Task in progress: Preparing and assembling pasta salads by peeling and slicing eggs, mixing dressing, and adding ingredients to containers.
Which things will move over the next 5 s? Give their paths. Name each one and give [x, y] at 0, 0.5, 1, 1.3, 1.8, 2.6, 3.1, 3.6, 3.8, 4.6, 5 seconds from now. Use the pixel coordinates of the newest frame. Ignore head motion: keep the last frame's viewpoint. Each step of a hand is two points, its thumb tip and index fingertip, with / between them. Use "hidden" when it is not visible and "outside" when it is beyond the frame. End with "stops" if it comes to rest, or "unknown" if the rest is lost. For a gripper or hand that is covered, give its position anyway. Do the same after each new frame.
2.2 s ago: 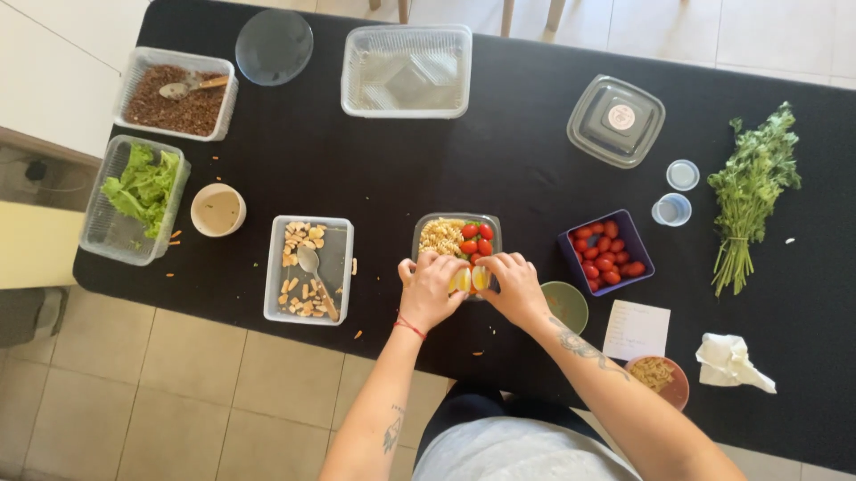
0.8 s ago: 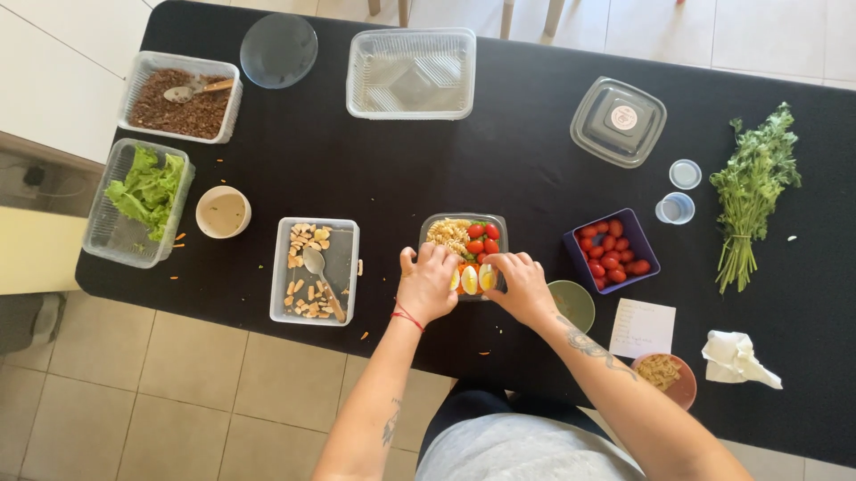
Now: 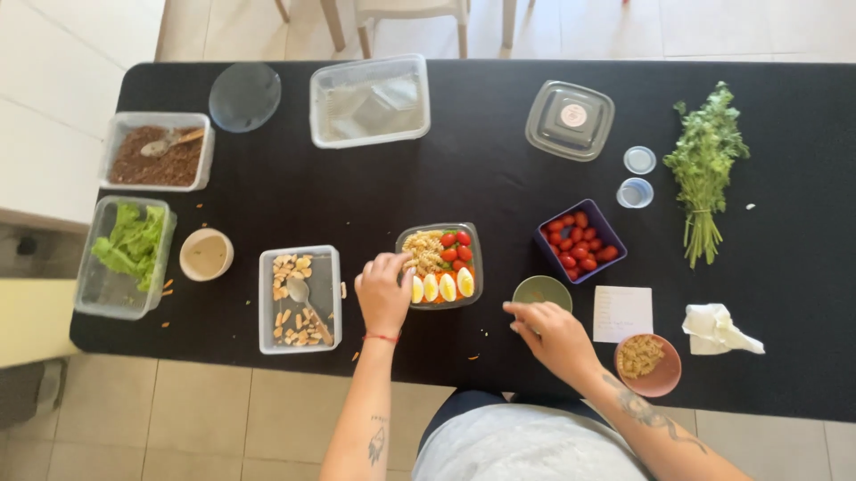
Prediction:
left hand: [412, 272]/[409, 259] [443, 406]/[441, 409] [533, 475]/[509, 474] outside outside outside outside outside outside outside outside
right hand: [511, 323]/[504, 312] [622, 388]/[636, 403] [743, 409]/[741, 404] outside outside outside outside outside outside outside outside

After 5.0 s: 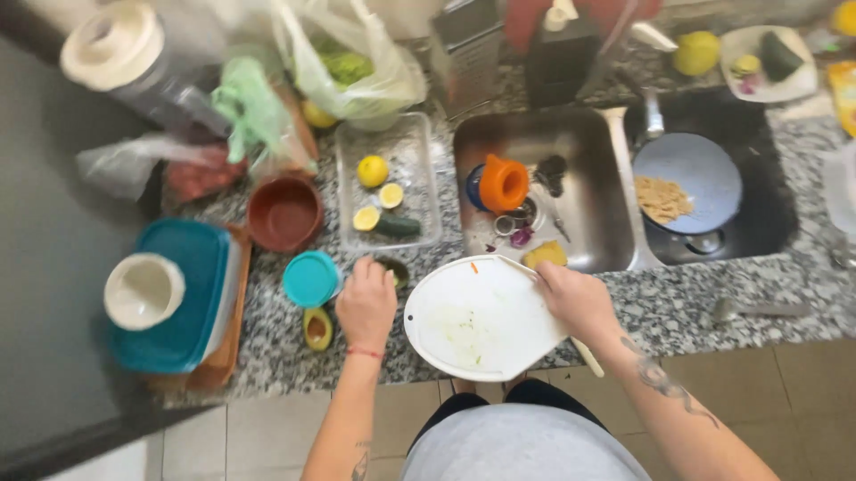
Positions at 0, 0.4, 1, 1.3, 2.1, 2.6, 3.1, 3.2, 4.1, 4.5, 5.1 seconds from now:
white cutting board: [484, 318] [624, 257] [642, 196] [639, 191] [611, 163] [609, 182] [616, 173] [616, 175] [662, 210] [682, 217] [632, 280]
cream-handled knife: [586, 355] [586, 355] [586, 355] [586, 355] [586, 355] [586, 355] [586, 355] [586, 355] [586, 355] [586, 355] [518, 328]
chrome faucet lever: [653, 36] [653, 36] [627, 37] [636, 35] [673, 27] [673, 27] [673, 27] [673, 27] [673, 28] [662, 37] [662, 37]
left hand: [388, 273]/[381, 276] [552, 186]/[551, 171] [648, 51]/[641, 53] [659, 58]/[632, 54] [660, 148]/[655, 127] [612, 157]/[589, 141] [603, 174]/[577, 160] [606, 164]/[581, 149] [672, 75]/[678, 41] [739, 85]/[731, 70] [514, 344]/[509, 318]
right hand: [538, 278]/[544, 278] [708, 266]/[706, 265] [695, 169]/[685, 158] [691, 156]/[680, 146] [671, 147]/[663, 142] [677, 153]/[670, 149] [692, 149]/[687, 146] [688, 152]/[682, 148] [736, 186]/[724, 167] [773, 211]/[762, 179] [706, 265]/[699, 256]

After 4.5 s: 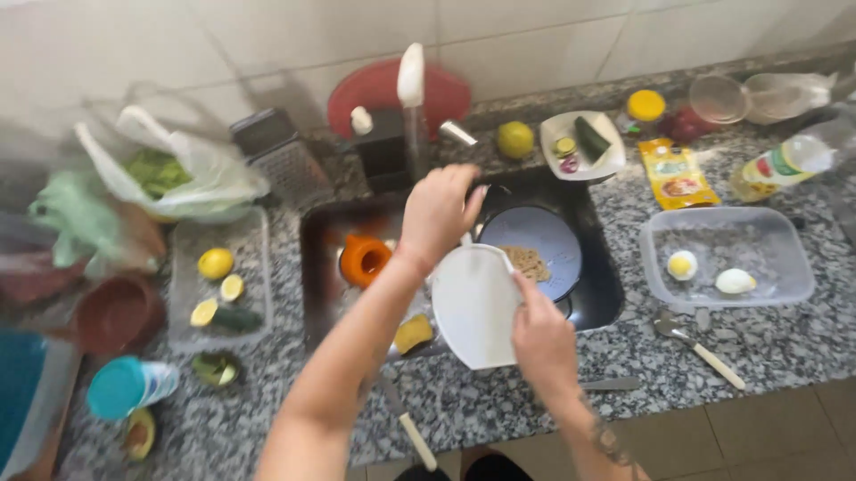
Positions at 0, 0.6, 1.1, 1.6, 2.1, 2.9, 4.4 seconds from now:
white cutting board: [476, 305] [494, 349] [430, 382] [414, 401] [399, 409] [407, 403] [407, 403]
white yogurt tub: [150, 382] [150, 382] [150, 382] [150, 382] [150, 382] [154, 393] [237, 476]
round teal lid: [116, 387] [116, 387] [116, 387] [116, 387] [116, 387] [109, 393] outside
cream-handled knife: [405, 421] [327, 414] [256, 407] [245, 411] stops
left hand: [482, 189]/[477, 175] [336, 443]/[330, 415] [230, 428]/[234, 432] [151, 402]/[94, 371] outside outside outside
right hand: [524, 306]/[517, 273] [527, 343]/[525, 333] [444, 365]/[438, 349] [396, 401]/[391, 395] [296, 473]/[284, 450] [89, 428]/[111, 369] outside/[215, 450]

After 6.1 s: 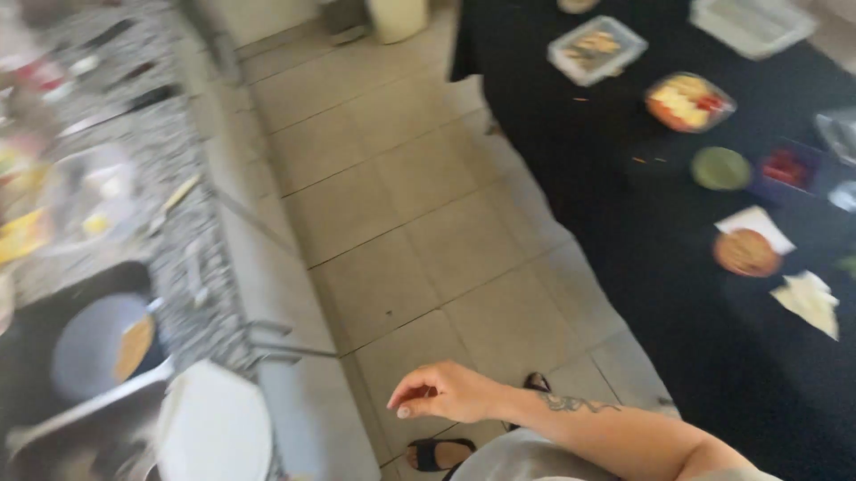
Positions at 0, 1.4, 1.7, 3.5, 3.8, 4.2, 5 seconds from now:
lemon half: hidden [684, 181] [639, 220] [517, 375] outside outside outside
left hand: [396, 439]/[371, 409] [704, 174]/[732, 138] [658, 224]/[665, 184] [516, 387]/[510, 358] outside outside outside
right hand: [402, 411]/[395, 404] [707, 173]/[687, 165] [676, 206]/[642, 197] [709, 414]/[699, 414] [556, 408]/[548, 399] outside outside

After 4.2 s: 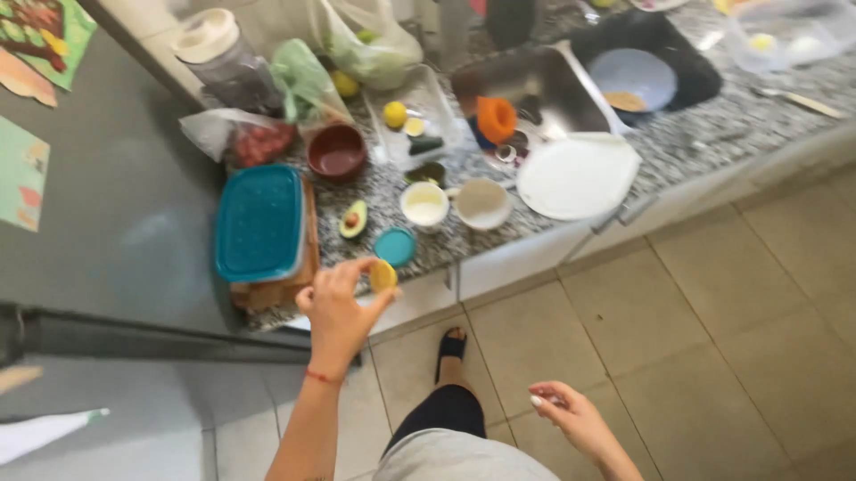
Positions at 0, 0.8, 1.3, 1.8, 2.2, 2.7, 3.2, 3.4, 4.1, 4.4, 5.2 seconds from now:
white yogurt tub: [424, 206] [410, 183] [400, 160] [600, 125] outside outside outside outside outside outside outside
lemon half: [383, 277] [372, 197] stops
left hand: [397, 297]/[380, 266] [412, 235]/[390, 173] [425, 201]/[400, 162] [587, 181]/[582, 134] outside outside outside outside outside outside outside
right hand: [536, 398]/[530, 391] [464, 233]/[466, 204] [431, 202]/[435, 178] [653, 241]/[655, 228] outside outside outside outside outside outside outside

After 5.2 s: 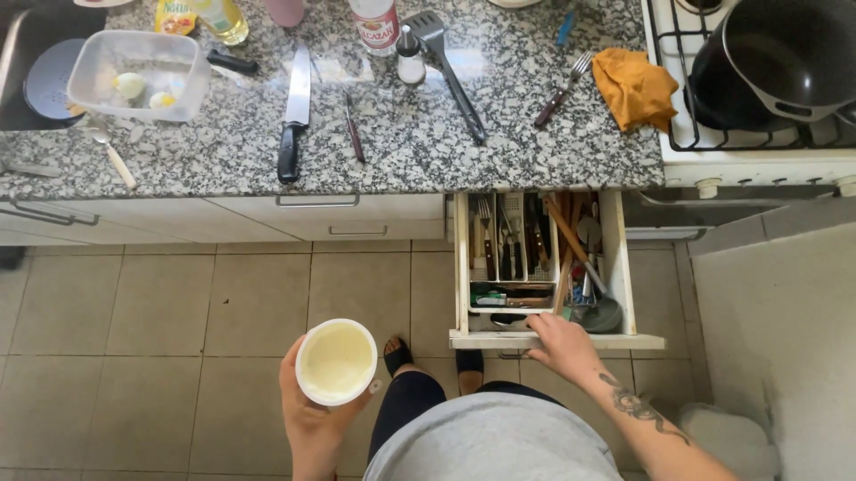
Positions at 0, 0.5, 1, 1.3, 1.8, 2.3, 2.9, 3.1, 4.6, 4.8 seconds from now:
white yogurt tub: [336, 362] [316, 374] [193, 420] [38, 469] outside outside outside outside outside outside
cutlery drawer: [544, 271] [542, 273] [480, 231] hidden hidden hidden hidden hidden hidden hidden
black-handled spoon: [515, 319] [523, 304] [437, 211] [211, 273] outside outside outside outside outside outside
left hand: [374, 390]/[309, 339] [357, 392]/[286, 351] [233, 428]/[158, 409] [76, 460]/[7, 465] outside outside outside outside outside outside
right hand: [529, 357]/[530, 330] [535, 341]/[537, 292] [428, 222]/[454, 230] [205, 275]/[223, 282] outside outside outside outside outside outside

